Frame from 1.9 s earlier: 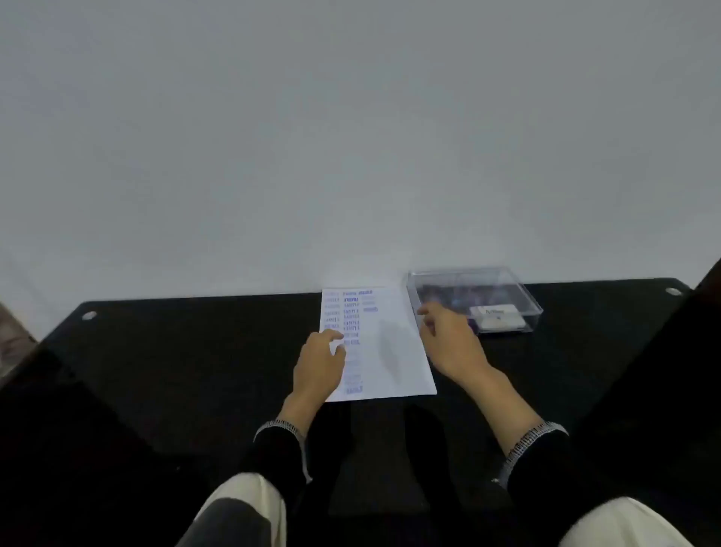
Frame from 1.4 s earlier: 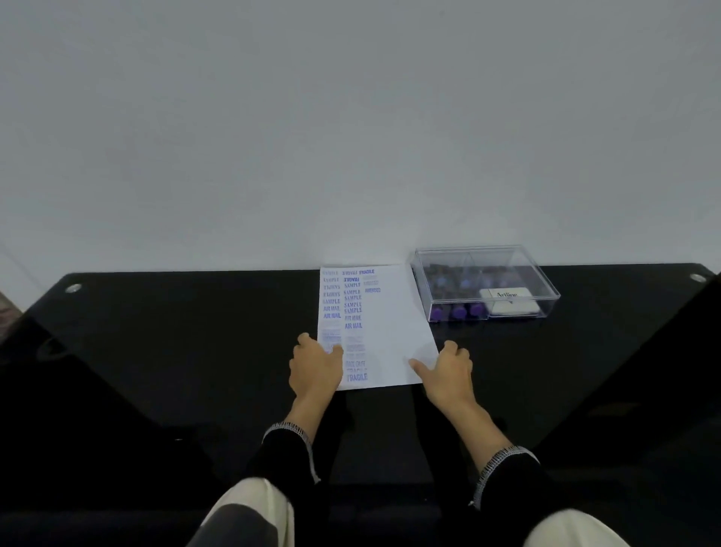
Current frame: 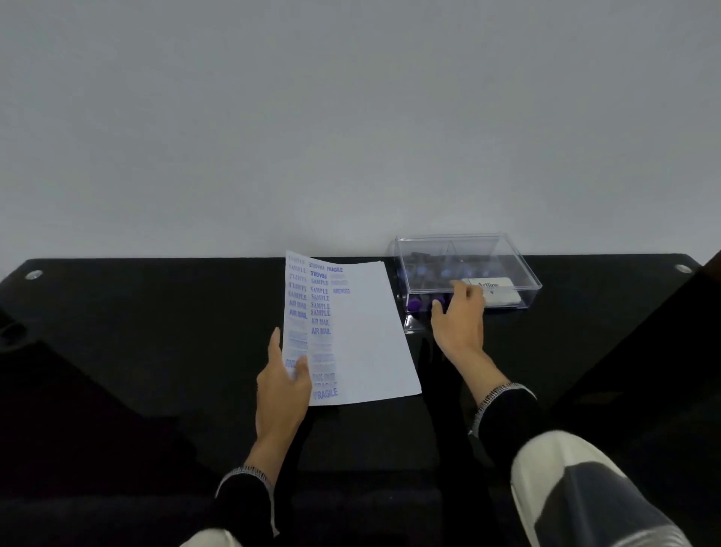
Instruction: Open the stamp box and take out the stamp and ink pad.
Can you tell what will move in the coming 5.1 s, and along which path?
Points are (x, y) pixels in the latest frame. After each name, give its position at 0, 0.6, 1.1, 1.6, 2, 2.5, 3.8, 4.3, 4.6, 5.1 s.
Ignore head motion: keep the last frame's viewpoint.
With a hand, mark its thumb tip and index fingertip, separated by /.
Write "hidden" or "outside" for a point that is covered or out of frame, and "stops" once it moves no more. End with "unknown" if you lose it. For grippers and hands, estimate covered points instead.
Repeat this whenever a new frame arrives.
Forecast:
stack of stamped white paper: (346, 330) (349, 333) (343, 343) (332, 358) stops
clear plastic stamp box: (466, 282) (465, 287) (477, 337) (479, 363) (479, 362) (484, 358) (488, 358) (483, 347) stops
clear plastic box lid: (465, 262) (464, 268) (478, 315) (481, 327) (471, 328) (430, 273) (451, 283) stops
Artline ink pad: (493, 292) (493, 292) (493, 292) (493, 292) (493, 292) (493, 292) (493, 292) (493, 292) (493, 292) (487, 356)
left hand: (304, 354)/(288, 325) (304, 356)/(300, 329) (300, 367)/(304, 344) (279, 393)/(261, 374) (411, 338)/(408, 334) (389, 297)/(375, 290) (388, 294)/(397, 279) (304, 353)/(300, 337) (309, 376)/(285, 348) (310, 379)/(288, 356)
right hand: (437, 298)/(451, 281) (448, 312)/(443, 301) (460, 370)/(456, 362) (471, 376)/(451, 361) (448, 376)/(433, 360) (496, 376)/(497, 394) (490, 375)/(490, 393) (477, 357)/(479, 374) (502, 346)/(518, 338) (485, 354)/(535, 337)

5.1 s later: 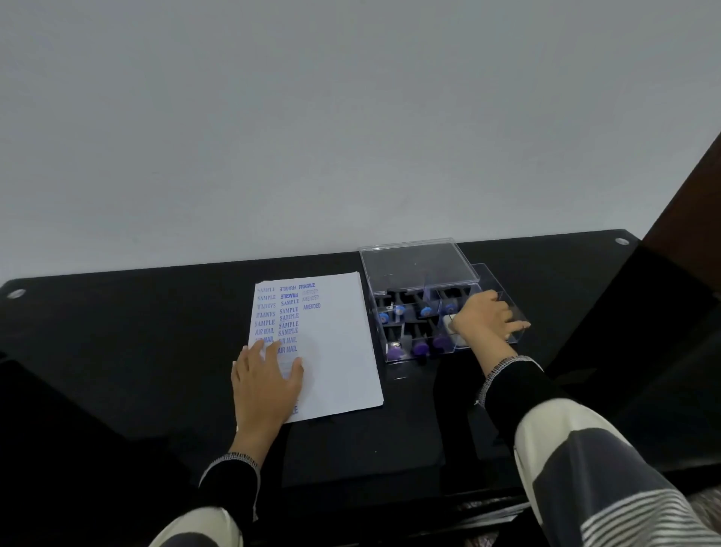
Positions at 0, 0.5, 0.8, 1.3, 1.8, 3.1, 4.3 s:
Artline ink pad: (454, 326) (457, 321) (444, 285) (368, 370) (349, 394) (410, 398) (439, 413)
left hand: (297, 361)/(275, 344) (296, 363)/(277, 347) (296, 365)/(293, 354) (364, 381)/(344, 336) (358, 384)/(343, 357) (333, 368)/(344, 356) (356, 390)/(354, 365)
right hand: (452, 324)/(494, 305) (466, 315)/(500, 294) (442, 298)/(453, 274) (389, 352)/(380, 348) (376, 360)/(358, 371) (445, 355)/(437, 364) (463, 369)/(462, 370)

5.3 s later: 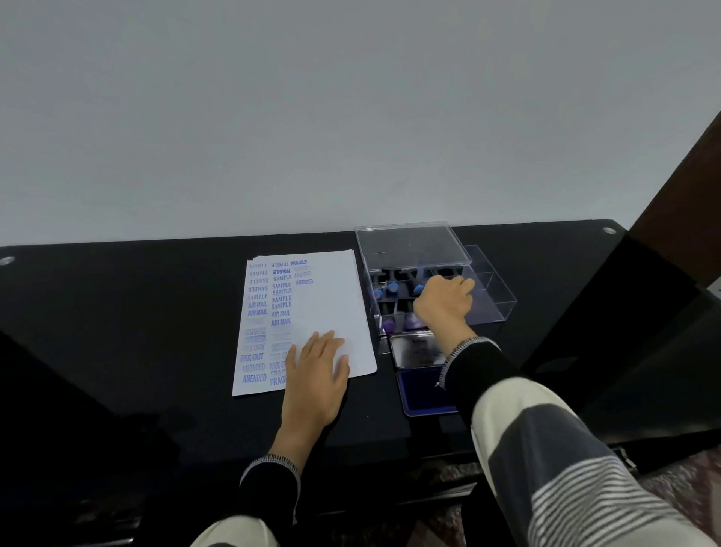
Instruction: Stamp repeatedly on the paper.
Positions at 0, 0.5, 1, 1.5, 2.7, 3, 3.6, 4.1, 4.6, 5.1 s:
stack of stamped white paper: (303, 319) (303, 319) (301, 317) (303, 324) (302, 336) stops
purple-handled rubber stamp: (433, 311) (414, 270) (362, 321) (365, 327) (364, 329) (371, 327) (467, 354) (441, 357) (439, 362) (437, 367)
left hand: (343, 354)/(341, 337) (340, 351)/(342, 334) (252, 342)/(233, 327) (246, 350)/(242, 331) (258, 355)/(236, 340) (260, 356)/(223, 340) (392, 403)/(384, 360) (388, 395)/(395, 365) (378, 384)/(388, 360) (280, 348)/(252, 333)
right hand: (425, 301)/(436, 292) (409, 271)/(416, 274) (363, 329)/(368, 330) (366, 337)/(371, 334) (367, 340)/(371, 336) (375, 334)/(376, 334) (447, 353)/(460, 362) (431, 360)/(440, 366) stops

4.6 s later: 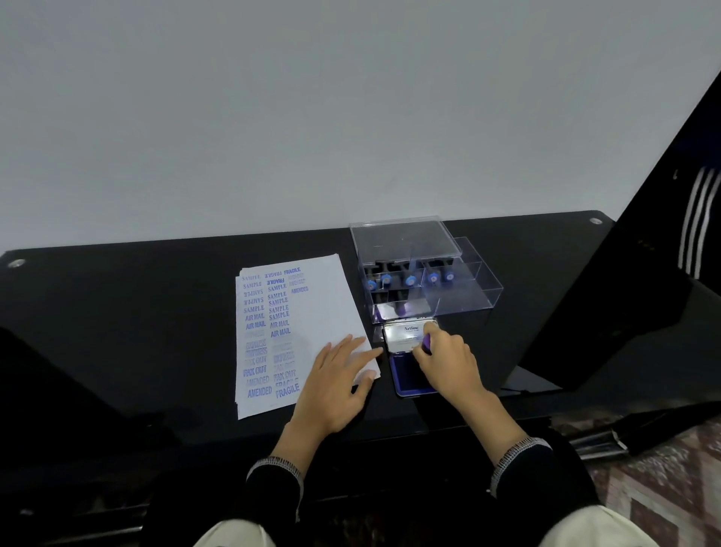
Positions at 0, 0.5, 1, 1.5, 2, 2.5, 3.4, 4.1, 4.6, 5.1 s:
stack of stamped white paper: (300, 330) (301, 329) (304, 329) (304, 329) (304, 329) (303, 328) (312, 345) (317, 350) stops
left hand: (371, 367)/(380, 345) (279, 337)/(252, 324) (282, 342)/(252, 330) (282, 342)/(254, 331) (282, 343)/(255, 331) (283, 341)/(249, 327) (260, 347)/(258, 344) (260, 343)/(251, 349) (263, 345)/(255, 351) (268, 341)/(254, 327)
right hand: (421, 345)/(430, 348) (422, 345)/(429, 348) (422, 345)/(430, 350) (422, 344)/(429, 349) (422, 348)/(431, 352) (425, 350)/(431, 355) (423, 348)/(430, 353) (421, 346)/(428, 352) (421, 344)/(426, 346) (406, 328)/(416, 337)

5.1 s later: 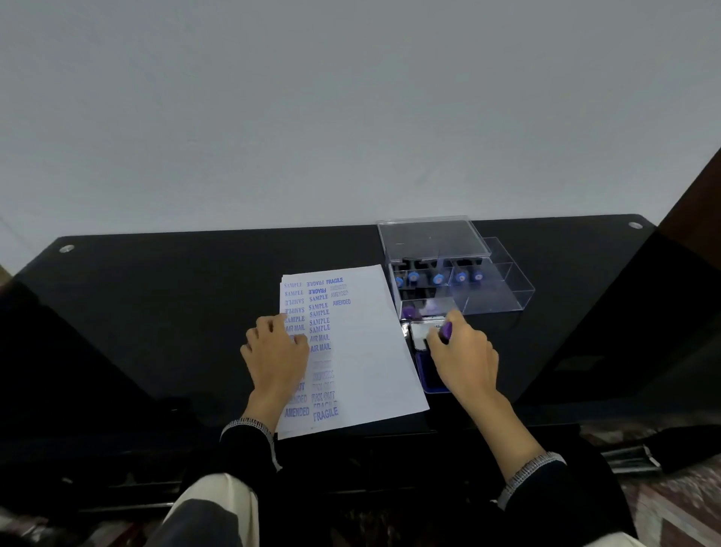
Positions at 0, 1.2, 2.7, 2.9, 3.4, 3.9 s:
purple-handled rubber stamp: (446, 333) (344, 295) stops
left hand: (297, 332)/(283, 317) (316, 336)/(315, 314) stops
right hand: (434, 326)/(445, 335) (333, 289)/(344, 288) (329, 293)/(341, 293) stops

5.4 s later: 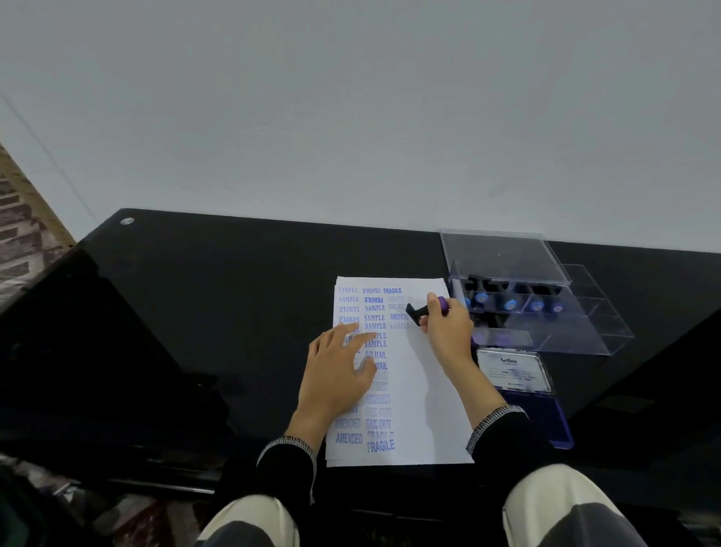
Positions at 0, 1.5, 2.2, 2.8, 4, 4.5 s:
purple-handled rubber stamp: (429, 309) (563, 402) (553, 405) stops
left hand: (372, 352)/(372, 328) (503, 437)/(485, 374) (497, 431)/(489, 377) (501, 434)/(489, 378) (503, 428)/(492, 376) (499, 423)/(489, 378)
right hand: (432, 295)/(430, 308) (554, 393)/(556, 405) (541, 402)/(546, 400) (539, 398)/(546, 400) (546, 391)/(544, 395) (541, 393)/(549, 402)

